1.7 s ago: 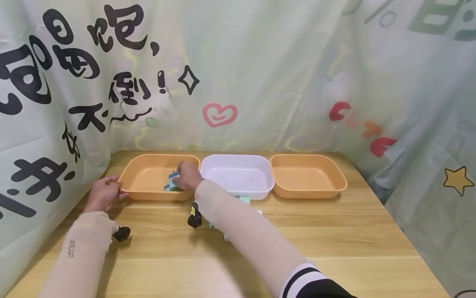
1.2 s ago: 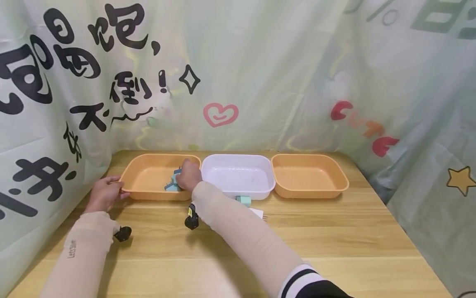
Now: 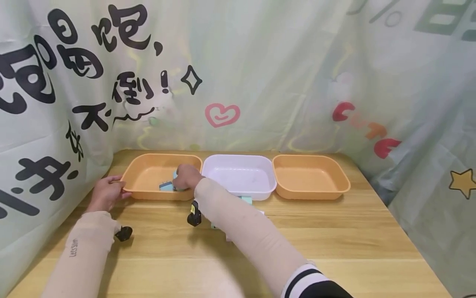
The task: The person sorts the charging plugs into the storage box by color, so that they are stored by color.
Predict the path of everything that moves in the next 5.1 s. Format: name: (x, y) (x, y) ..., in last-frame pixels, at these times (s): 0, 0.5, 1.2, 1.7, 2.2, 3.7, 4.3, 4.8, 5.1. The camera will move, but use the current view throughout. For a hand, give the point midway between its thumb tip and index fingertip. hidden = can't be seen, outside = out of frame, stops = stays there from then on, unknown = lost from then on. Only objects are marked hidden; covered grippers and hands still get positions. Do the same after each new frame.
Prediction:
left hand: (124, 180) (124, 180) (124, 181) (124, 180) (124, 180) (173, 166) (203, 180) (214, 191) (214, 193)
right hand: (178, 179) (180, 172) (200, 173) (218, 183) (239, 189) (262, 203) (263, 208) (260, 213) (260, 215)

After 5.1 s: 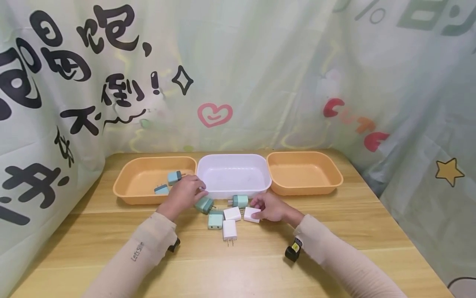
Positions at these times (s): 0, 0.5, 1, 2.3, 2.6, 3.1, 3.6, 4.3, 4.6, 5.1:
white charging plug: (251, 214) (253, 215) (252, 214) (252, 202) (248, 194) (244, 185) (240, 175) stops
left hand: (210, 193) (207, 182) (203, 183) stops
right hand: (256, 213) (255, 216) (255, 215) (254, 201) (251, 194) (246, 185) (241, 175) stops

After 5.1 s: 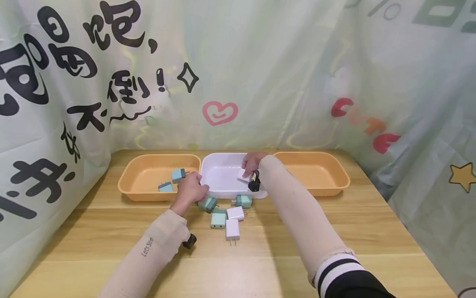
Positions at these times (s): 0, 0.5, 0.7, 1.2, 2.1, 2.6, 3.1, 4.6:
right hand: (247, 174) (245, 173) (245, 173) (246, 171) (248, 162) (246, 184) (240, 204) (236, 216)

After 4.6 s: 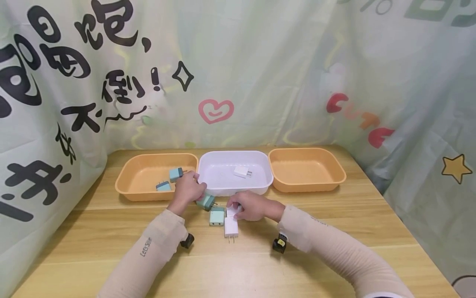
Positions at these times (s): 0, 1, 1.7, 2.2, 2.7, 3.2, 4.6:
white charging plug: (233, 211) (234, 213) (238, 215) (238, 216) (238, 212) (239, 209) (236, 190)
right hand: (234, 214) (237, 214) (240, 218) (240, 218) (238, 217) (239, 212) (238, 191)

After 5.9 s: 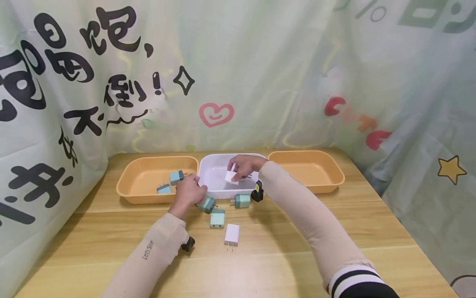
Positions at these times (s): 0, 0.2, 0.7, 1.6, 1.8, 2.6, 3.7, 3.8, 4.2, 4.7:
right hand: (234, 177) (235, 177) (235, 181) (235, 182) (235, 181) (236, 175) (232, 221) (232, 223) (232, 232) (235, 235)

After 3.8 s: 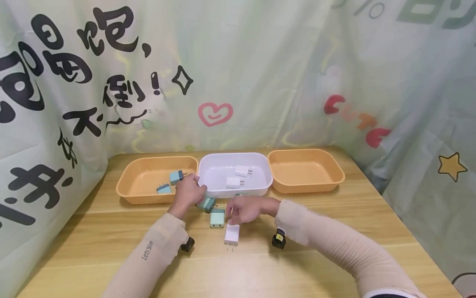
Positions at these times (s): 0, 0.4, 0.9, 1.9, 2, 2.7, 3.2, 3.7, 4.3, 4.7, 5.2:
white charging plug: (232, 234) (232, 234) (232, 234) (238, 231) (238, 229) (240, 221) (241, 212) (242, 203) (240, 188) (240, 179) (241, 171)
right hand: (232, 223) (232, 231) (234, 234) (239, 229) (239, 228) (240, 219) (242, 210) (244, 201) (242, 186) (241, 177) (242, 168)

